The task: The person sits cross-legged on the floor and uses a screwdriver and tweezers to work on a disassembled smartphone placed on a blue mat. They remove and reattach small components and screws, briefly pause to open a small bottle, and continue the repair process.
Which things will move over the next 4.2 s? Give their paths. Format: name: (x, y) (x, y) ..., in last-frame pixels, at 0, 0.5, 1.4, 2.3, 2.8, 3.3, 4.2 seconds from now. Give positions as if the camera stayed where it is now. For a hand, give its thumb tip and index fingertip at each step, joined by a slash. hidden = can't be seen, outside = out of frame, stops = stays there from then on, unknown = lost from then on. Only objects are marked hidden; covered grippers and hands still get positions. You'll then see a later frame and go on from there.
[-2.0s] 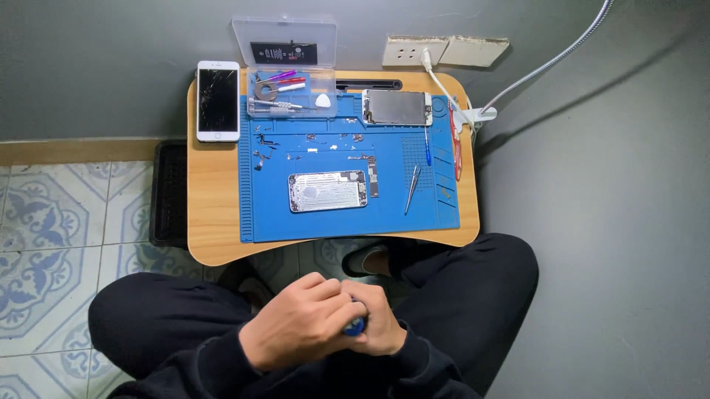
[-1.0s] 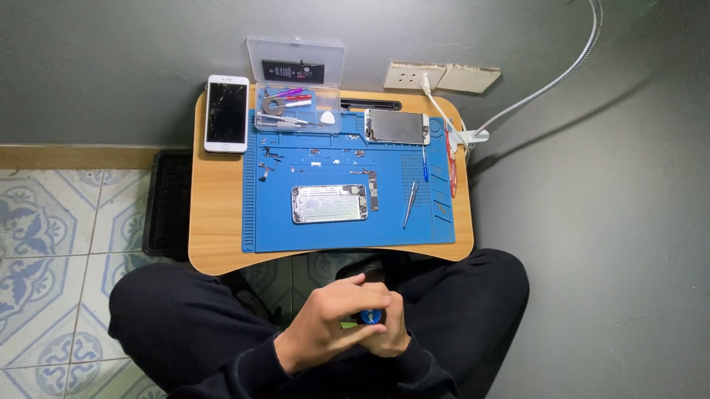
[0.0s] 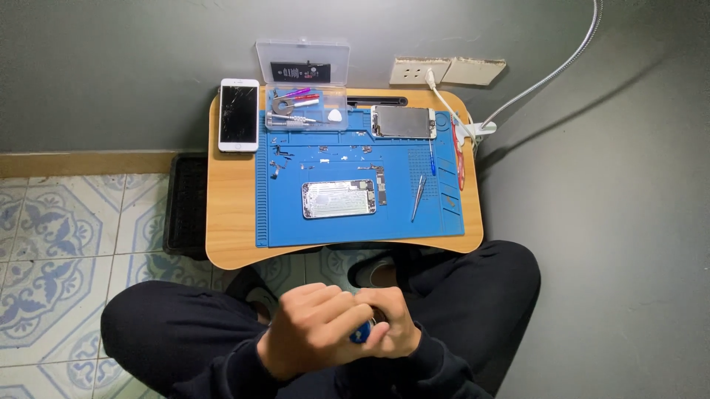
small brown glass bottle: (374, 320) (437, 346) (466, 298) (466, 272) (400, 281) (359, 290) (364, 300)
blue bottle cap: (361, 331) (314, 252) (326, 256) (330, 252) (319, 246) (348, 286) (354, 301)
left hand: (383, 315)/(355, 325) (329, 248)/(324, 256) (341, 257)/(335, 256) (342, 256)/(336, 247) (329, 258)/(320, 238) (354, 298)/(351, 272) (361, 305)/(354, 295)
right hand: (352, 326)/(358, 318) (385, 373)/(400, 313) (432, 368)/(412, 330) (417, 345)/(428, 342) (364, 306)/(375, 267) (330, 298)/(341, 281) (345, 295)/(352, 285)

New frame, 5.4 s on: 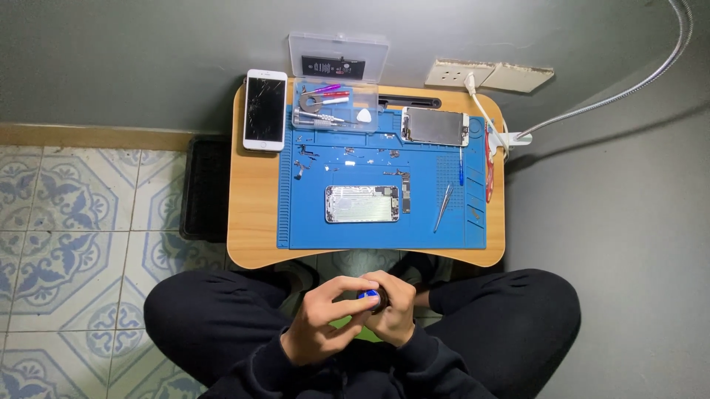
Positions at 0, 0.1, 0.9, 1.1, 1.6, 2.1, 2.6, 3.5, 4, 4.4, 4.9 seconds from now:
small brown glass bottle: (377, 299) (376, 303) (403, 315) (394, 330) (392, 329) (388, 333) (371, 329) (131, 193) (208, 157) stops
blue bottle cap: (368, 297) (366, 302) (401, 316) (397, 334) (396, 333) (389, 325) (379, 329) (81, 191) (202, 147) (206, 155) (204, 155)
left hand: (365, 310)/(377, 300) (370, 317)/(374, 308) (401, 333)/(406, 326) (417, 357)/(401, 332) (401, 348)/(411, 326) (380, 318)/(388, 320) (389, 349)/(392, 326) (113, 179)/(108, 173) (220, 149)/(208, 148) (221, 157)/(211, 148) (222, 158)/(206, 147)
right hand: (363, 294)/(360, 287) (351, 311)/(358, 290) (378, 314)/(381, 307) (366, 336)/(386, 329) (372, 344)/(376, 331) (365, 351)/(377, 340) (356, 357)/(358, 336) (504, 271)/(512, 267) (497, 290)/(511, 281) (499, 285)/(511, 278) (501, 285)/(512, 276)

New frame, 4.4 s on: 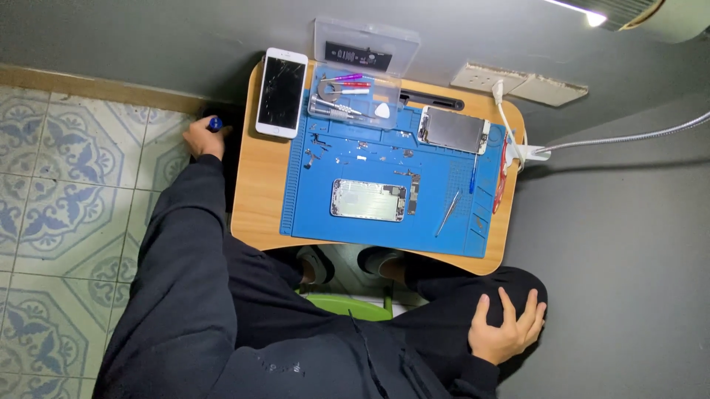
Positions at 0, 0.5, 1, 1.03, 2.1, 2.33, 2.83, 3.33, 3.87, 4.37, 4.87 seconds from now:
left hand: (229, 128)/(220, 118) (230, 129)/(215, 115) (208, 121)/(152, 97) (206, 130)/(157, 108) (223, 212)/(223, 237) (228, 198)/(226, 214) (391, 340)/(400, 284) (374, 282)/(393, 288) (383, 263)/(389, 295) (371, 279)/(391, 295) (368, 280)/(391, 291)
right hand: (488, 296)/(501, 292) (491, 297)/(503, 290) (494, 283)/(506, 278) (499, 281)/(512, 274) (524, 273)/(516, 270) (523, 275)/(516, 273) (362, 312)/(357, 274) (367, 303)/(377, 290) (345, 284)/(358, 283) (360, 293)/(370, 296) (365, 291)/(363, 282)

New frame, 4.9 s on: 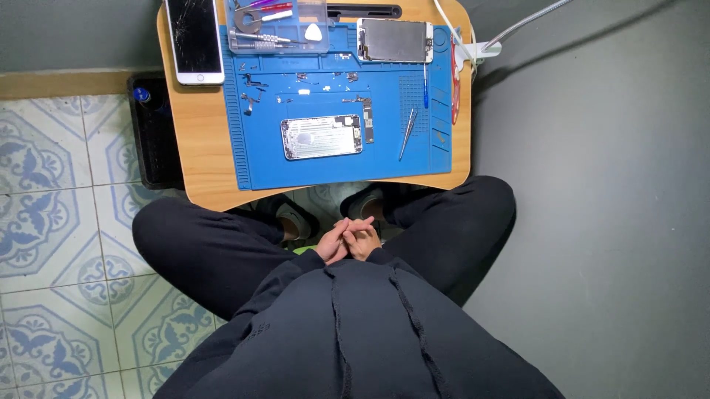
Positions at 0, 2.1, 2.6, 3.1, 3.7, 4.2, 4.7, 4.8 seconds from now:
right hand: (342, 230)/(340, 223) outside unknown

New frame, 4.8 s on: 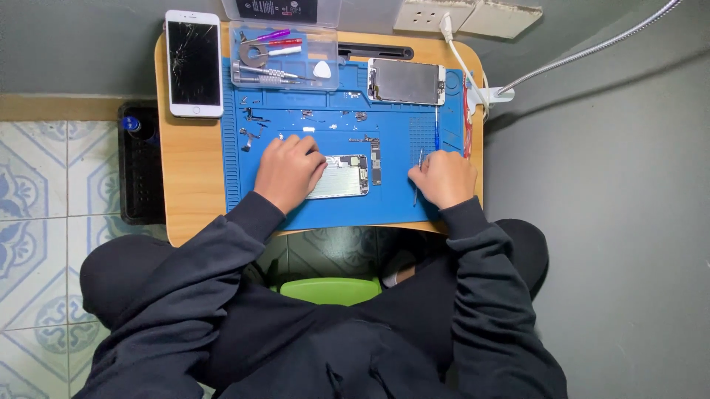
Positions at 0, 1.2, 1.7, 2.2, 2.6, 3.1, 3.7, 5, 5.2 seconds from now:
metal tweezers: (418, 177) (378, 100) (377, 100) (375, 103) (375, 104) (354, 138) (358, 139) (357, 145) (359, 146)
tiny metal phone part: hidden (353, 95) (353, 95) (353, 95) (351, 97) (332, 135) (334, 137) (337, 141) (337, 142)
left hand: (321, 162)/(318, 163) (322, 158)/(319, 161) (323, 162)/(320, 161) (324, 161)/(321, 161) (328, 160)/(327, 156) (340, 143)/(343, 135) (338, 141)/(343, 140) (336, 146)/(337, 137) (336, 146)/(336, 137)
right hand: (419, 171)/(424, 182) (381, 98)/(381, 99) (383, 99)/(382, 99) (382, 103)/(380, 103) (382, 106)/(380, 105) (369, 140)/(363, 139) (371, 140)/(364, 139) (370, 145)/(364, 143) (368, 147)/(362, 144)

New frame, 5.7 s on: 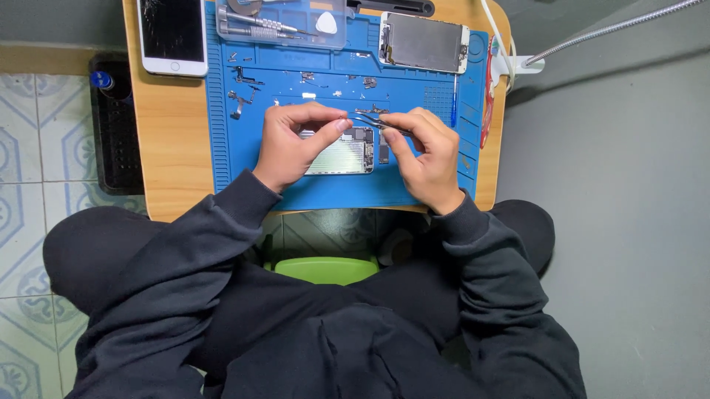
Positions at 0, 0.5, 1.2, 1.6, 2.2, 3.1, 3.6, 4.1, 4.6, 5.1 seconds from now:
metal tweezers: (378, 123) (375, 124) (383, 126) (385, 128) (382, 131) (370, 164) (367, 165) (365, 166) (381, 130) (353, 151)
open silver phone housing: (332, 151) (332, 151) (332, 151) (332, 151) (332, 151) (333, 147) (334, 147) (333, 146) (334, 136) (337, 140)
left hand: (347, 122)/(348, 112) (349, 125)/(351, 115) (348, 124)/(353, 121) (349, 129)/(354, 126) (351, 130)/(354, 128) (313, 168)/(330, 127) (310, 164)/(333, 124) (309, 159)/(332, 114) (304, 145)/(323, 114) (300, 131)/(313, 133)
right hand: (388, 127)/(381, 119) (386, 125)/(377, 120) (391, 125)/(382, 123) (393, 127)/(385, 127) (393, 128)/(386, 129) (369, 162)/(369, 162) (365, 163)/(367, 163) (366, 162)/(366, 160) (387, 139)/(382, 128) (356, 157)/(354, 152)

